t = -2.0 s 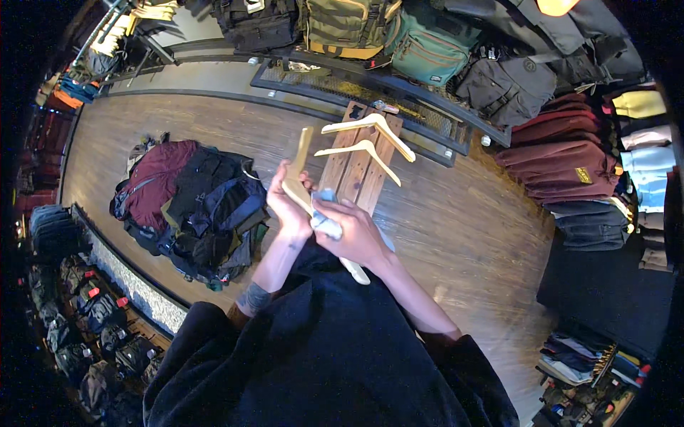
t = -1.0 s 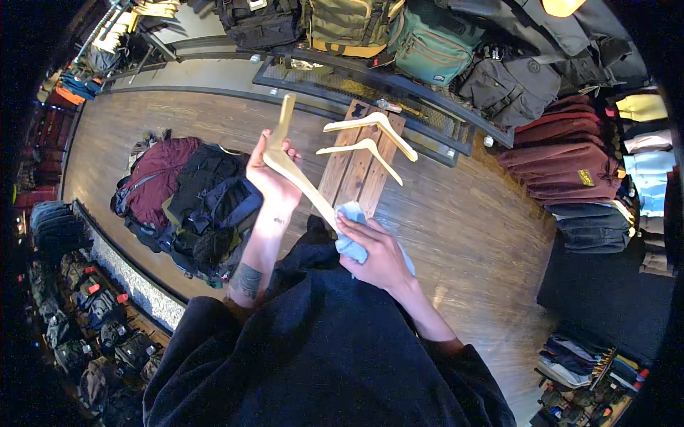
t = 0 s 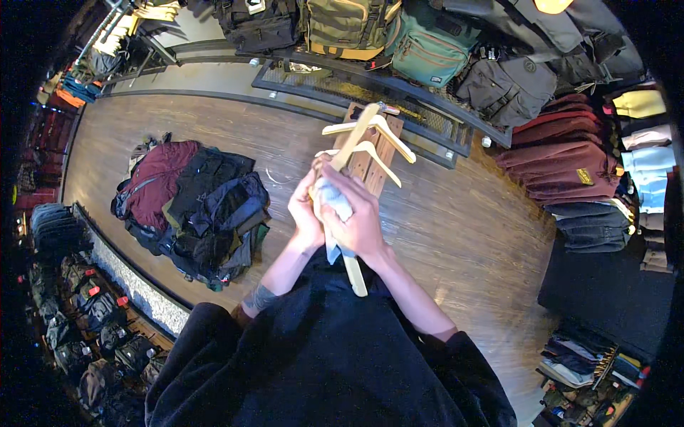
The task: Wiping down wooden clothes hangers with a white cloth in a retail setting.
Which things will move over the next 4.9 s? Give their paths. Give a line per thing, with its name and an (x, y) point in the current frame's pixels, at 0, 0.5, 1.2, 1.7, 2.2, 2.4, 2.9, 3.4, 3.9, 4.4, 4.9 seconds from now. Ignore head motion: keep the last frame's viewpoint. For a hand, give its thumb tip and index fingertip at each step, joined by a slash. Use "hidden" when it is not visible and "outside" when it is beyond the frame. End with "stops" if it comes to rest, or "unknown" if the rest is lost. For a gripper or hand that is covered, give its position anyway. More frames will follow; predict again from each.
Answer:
light wooden clothes hanger: (326, 177) (281, 170) (278, 171) (281, 185) (294, 179) (320, 167) (354, 160) (362, 154) (367, 150) stops
bluish-white cleaning cloth: (333, 203) (340, 250) (334, 247) (308, 221) (348, 256) (365, 255) (398, 227) (356, 213) (361, 210) stops
left hand: (304, 169)/(319, 159) (264, 153)/(281, 142) (259, 156)/(279, 145) (267, 170)/(280, 162) (273, 154)/(276, 155) (310, 177)/(302, 167) (325, 171)/(327, 163) (335, 160)/(336, 153) (342, 161)/(343, 155) stops
right hand: (327, 208)/(325, 173) (330, 247)/(321, 220) (324, 248)/(316, 217) (306, 226)/(293, 199) (344, 243)/(346, 226) (371, 236)/(373, 229) (395, 215)/(399, 217) (367, 199)/(371, 200) (385, 184)/(389, 175) (386, 180)/(389, 174) (386, 178)/(389, 172)

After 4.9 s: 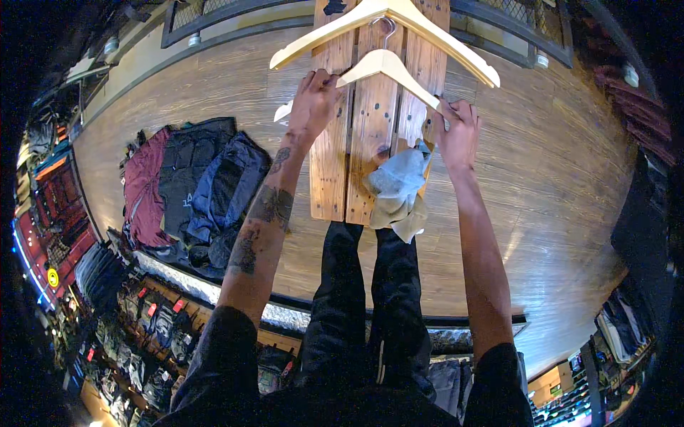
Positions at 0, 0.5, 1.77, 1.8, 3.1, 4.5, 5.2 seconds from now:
bluish-white cleaning cloth: (399, 187) (399, 187) (388, 187) (390, 186) (292, 262) (84, 205) (103, 128)
left hand: (341, 92)/(337, 79) (344, 89)/(344, 73) (343, 147)/(343, 125) (345, 154)/(345, 132) (245, 303)/(228, 285) (76, 252)/(79, 242) (44, 160)/(49, 154)
right hand: (436, 114)/(440, 100) (439, 113)/(443, 98) (407, 176)/(416, 157) (410, 178)/(418, 160) (269, 273)/(269, 265) (65, 215)/(75, 211) (77, 138)/(87, 123)

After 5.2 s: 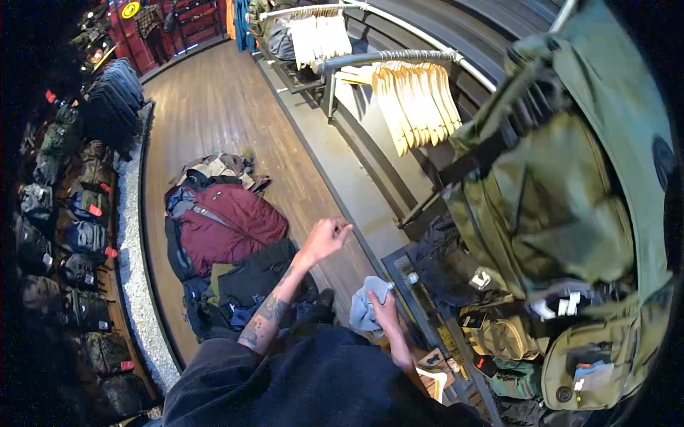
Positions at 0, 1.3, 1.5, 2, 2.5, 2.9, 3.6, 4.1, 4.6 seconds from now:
bluish-white cleaning cloth: (369, 304) (376, 279) (374, 281) (374, 295) (367, 309) (375, 319) (363, 394) (338, 414) outside
light wooden clothes hanger: hidden (377, 88) (371, 85) (349, 92) (342, 89) (329, 169) (326, 349) (327, 407) (301, 413)
left hand: (350, 229)/(348, 226) (388, 108)/(381, 111) (384, 105)/(377, 112) (364, 113)/(362, 117) (354, 109)/(355, 113) (339, 195)/(342, 191) (313, 355)/(320, 360) (323, 407)/(329, 408) (291, 411)/(299, 411)
right hand: (370, 291)/(372, 286) (380, 269)/(382, 265) (378, 271)/(381, 267) (379, 283)/(382, 281) (368, 297)/(372, 296) (385, 310)/(384, 311) (369, 396)/(374, 386) (333, 421)/(337, 411) outside

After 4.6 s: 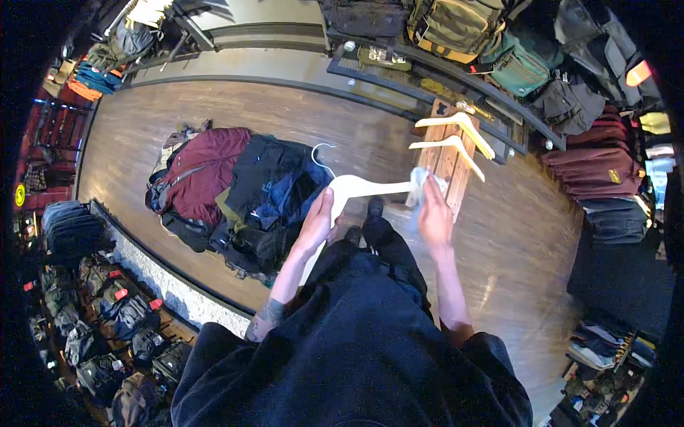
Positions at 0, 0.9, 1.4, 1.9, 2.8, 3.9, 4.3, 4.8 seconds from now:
bluish-white cleaning cloth: (420, 187) (454, 235) (449, 240) (499, 243) (483, 230) (455, 229) (510, 231) (461, 231)
light wooden clothes hanger: (344, 188) (384, 221) (429, 235) (427, 235) (431, 226) (438, 224) stops
left hand: (329, 188)/(345, 193) (368, 220)/(377, 232) (419, 234)/(423, 242) (418, 237)/(422, 238) (420, 228)/(425, 234) (433, 222)/(438, 231) stops
right hand: (427, 204)/(421, 175) (445, 247)/(452, 231) (443, 261)/(450, 246) (492, 255)/(497, 240) (475, 243)/(479, 229) (451, 245)/(455, 229) (501, 240)/(508, 228) (457, 247)/(462, 231)

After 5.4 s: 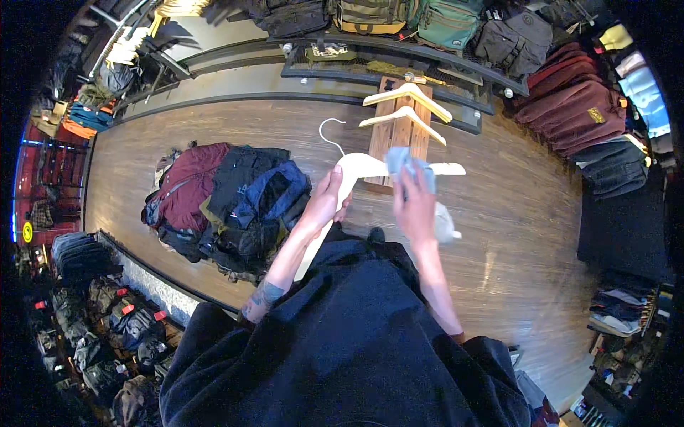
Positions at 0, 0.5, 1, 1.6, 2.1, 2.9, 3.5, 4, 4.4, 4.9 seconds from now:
bluish-white cleaning cloth: (406, 169) (428, 174) (366, 174) (417, 172) (423, 167) (413, 165) (364, 151) (337, 235) (342, 188) (337, 195)
light wooden clothes hanger: (354, 165) (342, 166) (353, 173) (355, 167) (342, 155) (346, 159) (347, 147) (346, 144) (335, 136) (329, 136)
left hand: (336, 166)/(353, 179) (325, 166)/(342, 181) (341, 171)/(355, 183) (340, 168)/(357, 181) (324, 157)/(343, 174) (328, 161)/(349, 173) (336, 148)/(356, 148) (325, 143)/(360, 140) (318, 140)/(350, 135) (311, 138)/(343, 132)
right hand: (397, 183)/(401, 167) (426, 182)/(428, 168) (365, 191)/(365, 175) (409, 182)/(411, 168) (431, 170)/(434, 156) (418, 174)/(419, 157) (367, 170)/(365, 152) (352, 244)/(345, 242) (352, 207)/(341, 199) (354, 203)/(339, 196)

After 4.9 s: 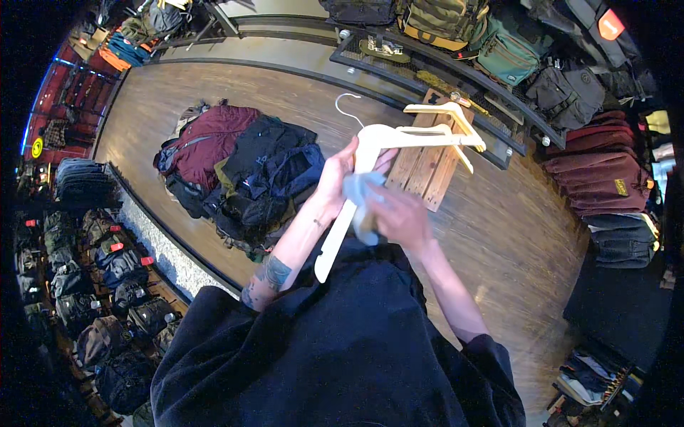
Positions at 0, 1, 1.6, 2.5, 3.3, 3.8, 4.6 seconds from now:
bluish-white cleaning cloth: (363, 197) (387, 182) (376, 162) (376, 188) (388, 189) (344, 242) (352, 224)
light wooden clothes hanger: (373, 137) (375, 145) (369, 152) (371, 148) (396, 163) (394, 152) (362, 153)
left hand: (354, 134)/(387, 137) (355, 144)/(383, 148) (344, 151)/(374, 152) (353, 150)/(379, 156) (376, 163)/(398, 173) (373, 150)/(396, 157) (345, 157)/(370, 160)
right hand: (378, 210)/(366, 200) (381, 205)/(354, 184) (389, 184)/(371, 163) (378, 211)/(355, 197) (394, 201)/(382, 188) (358, 244)/(333, 242) (372, 235)/(353, 229)

